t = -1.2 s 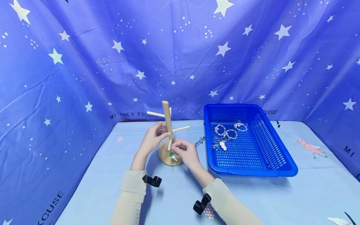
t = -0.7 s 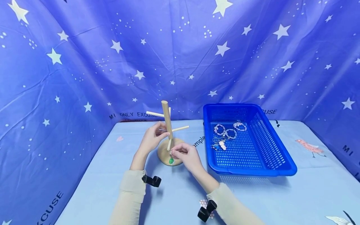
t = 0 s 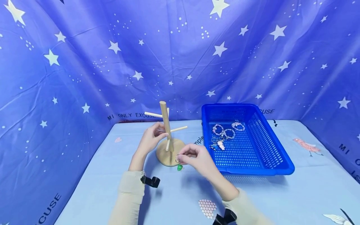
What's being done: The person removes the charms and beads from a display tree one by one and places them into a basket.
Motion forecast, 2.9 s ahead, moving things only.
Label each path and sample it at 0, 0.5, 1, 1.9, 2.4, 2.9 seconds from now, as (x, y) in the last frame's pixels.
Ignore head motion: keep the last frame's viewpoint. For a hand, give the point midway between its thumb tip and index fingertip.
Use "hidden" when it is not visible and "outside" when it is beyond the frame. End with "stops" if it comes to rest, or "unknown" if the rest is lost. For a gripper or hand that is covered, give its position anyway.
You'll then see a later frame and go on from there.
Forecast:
green charm keychain: (179, 167) (197, 150) (219, 133) (229, 142) stops
right hand: (181, 156) (201, 140) (225, 122) (236, 135) (242, 135) (245, 125)

